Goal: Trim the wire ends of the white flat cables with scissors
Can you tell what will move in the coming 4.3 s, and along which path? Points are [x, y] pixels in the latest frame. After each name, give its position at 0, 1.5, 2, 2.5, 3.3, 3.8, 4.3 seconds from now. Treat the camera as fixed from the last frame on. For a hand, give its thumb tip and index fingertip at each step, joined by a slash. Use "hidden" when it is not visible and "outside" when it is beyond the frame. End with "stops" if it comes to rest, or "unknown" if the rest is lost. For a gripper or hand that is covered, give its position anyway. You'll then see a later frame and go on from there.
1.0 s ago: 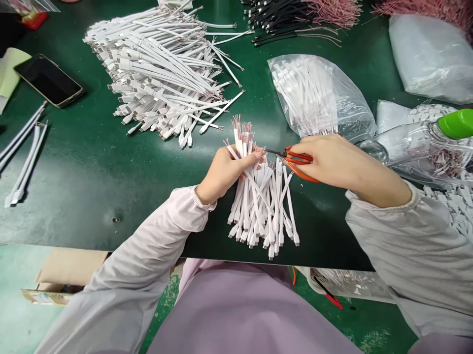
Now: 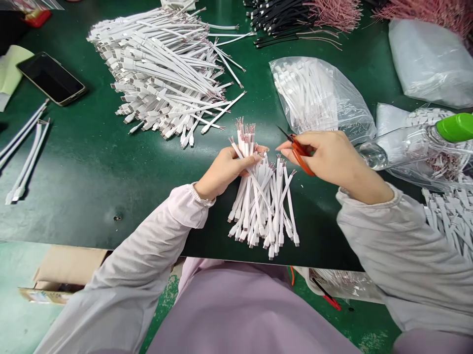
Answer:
orange-handled scissors: [297, 148] [290, 130] [277, 149] [281, 139] [285, 148] [272, 175] [272, 166]
left hand: [266, 157]/[266, 153] [265, 153]/[256, 158] [263, 151]/[256, 155] [265, 153]/[256, 158] [262, 153]/[260, 150] stops
right hand: [283, 153]/[286, 161] [277, 131]/[264, 126] [268, 143]/[260, 139] [261, 143]/[262, 148] [268, 150]/[272, 150] [251, 177]/[268, 192] [272, 168]/[275, 176]

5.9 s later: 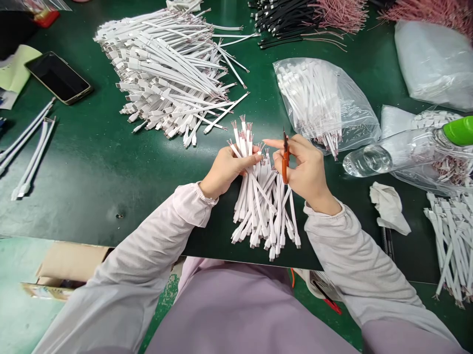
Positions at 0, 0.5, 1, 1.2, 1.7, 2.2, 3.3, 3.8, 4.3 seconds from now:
orange-handled scissors: [285, 156] [287, 154] [287, 145] [291, 140] [308, 123] [294, 122] [300, 122] [290, 122] [291, 121]
left hand: [265, 157]/[259, 155] [265, 155]/[259, 155] [265, 152]/[267, 153] [268, 155]/[261, 156] [266, 157]/[260, 160] [267, 140]/[265, 148] [262, 143]/[267, 149] [259, 147]/[267, 152] [260, 147]/[266, 152]
right hand: [276, 154]/[263, 145] [272, 157]/[262, 147] [274, 148]/[264, 131] [277, 143]/[268, 123] [283, 133]/[279, 127] [267, 134]/[266, 142] [271, 129]/[266, 132] [264, 133]/[264, 140] [261, 136]/[265, 142]

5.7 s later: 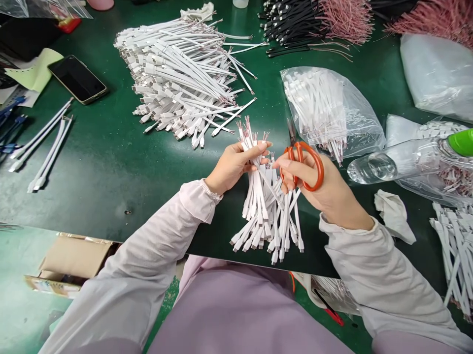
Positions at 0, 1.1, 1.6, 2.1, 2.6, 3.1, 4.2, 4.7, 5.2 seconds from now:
orange-handled scissors: [297, 153] [281, 170] [280, 167] [290, 130] [287, 147] [287, 146] [294, 157] [294, 157] [301, 141]
left hand: [267, 144]/[270, 148] [268, 144]/[264, 151] [268, 145]/[264, 151] [273, 148]/[269, 156] [267, 156]/[263, 157] [267, 157]/[261, 155] [270, 147]/[268, 148] [272, 148]/[270, 149] [272, 157]/[269, 155]
right hand: [274, 163]/[279, 172] [262, 175]/[271, 189] [262, 171]/[265, 182] [269, 138]/[272, 144] [276, 145]/[267, 136] [274, 145]/[266, 145] [292, 163]/[307, 166] [291, 163]/[309, 166] [289, 148]/[286, 150]

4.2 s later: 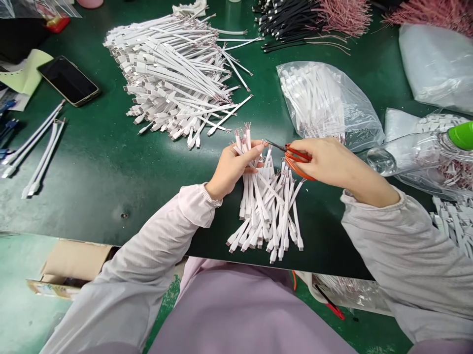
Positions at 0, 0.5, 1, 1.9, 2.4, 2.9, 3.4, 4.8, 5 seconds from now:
orange-handled scissors: [292, 155] [291, 155] [299, 138] [286, 152] [291, 148] [287, 153] [287, 154] [308, 122] [296, 145]
left hand: [267, 146]/[265, 146] [269, 147]/[267, 147] [270, 156]/[267, 153] [271, 161]/[262, 158] [274, 155]/[268, 163] [270, 156]/[266, 156] [271, 155]/[265, 156] [271, 159]/[267, 160] [268, 160]/[265, 162]
right hand: [290, 162]/[305, 164] [289, 161]/[307, 164] [287, 146]/[284, 148] [270, 154]/[271, 155] [277, 149]/[278, 153] [295, 153]/[287, 153] [295, 154]/[286, 154] [300, 124]/[289, 123] [286, 145]/[276, 142]

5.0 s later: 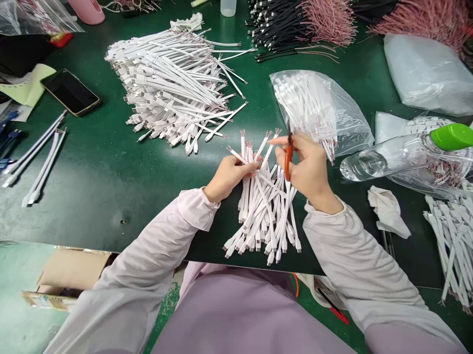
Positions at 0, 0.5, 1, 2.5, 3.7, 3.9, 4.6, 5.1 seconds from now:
orange-handled scissors: [289, 149] [280, 162] [287, 144] [276, 152] [274, 156] [277, 156] [268, 160] [269, 156]
bunch of white flat cables: [253, 177] [248, 173] [252, 175] [251, 173] [249, 172] [247, 170] [246, 167] [246, 166]
left hand: [263, 164]/[261, 166] [261, 159]/[253, 162] [263, 159]/[256, 165] [258, 154]/[257, 160] [261, 154]/[258, 158] [259, 156]/[256, 157] [252, 155]/[247, 156] [251, 154]/[247, 156]
right hand: [279, 150]/[270, 147] [272, 161]/[264, 161] [279, 141]/[269, 131] [267, 150]/[259, 145] [265, 152]/[260, 153] [268, 156]/[260, 151] [262, 160]/[253, 150] [277, 155]/[269, 152]

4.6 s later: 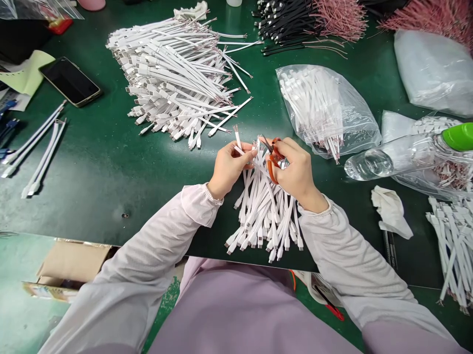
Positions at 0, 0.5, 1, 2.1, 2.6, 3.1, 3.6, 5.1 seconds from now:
orange-handled scissors: [273, 156] [273, 153] [282, 148] [284, 152] [286, 154] [286, 149] [287, 148] [274, 165]
bunch of white flat cables: [251, 163] [250, 163] [250, 162] [248, 167] [247, 167] [252, 168] [252, 168] [250, 173]
left hand: [257, 151]/[251, 152] [256, 150]/[251, 151] [255, 151]/[255, 151] [265, 154]/[260, 158] [264, 152]/[259, 156] [264, 146]/[271, 154] [264, 147]/[273, 155] [262, 144]/[272, 147]
right hand: [267, 156]/[258, 145] [282, 152]/[273, 149] [283, 147]/[278, 151] [272, 152]/[263, 140] [275, 149]/[265, 144] [274, 145]/[266, 134] [275, 141]/[267, 135] [255, 170]/[267, 182]

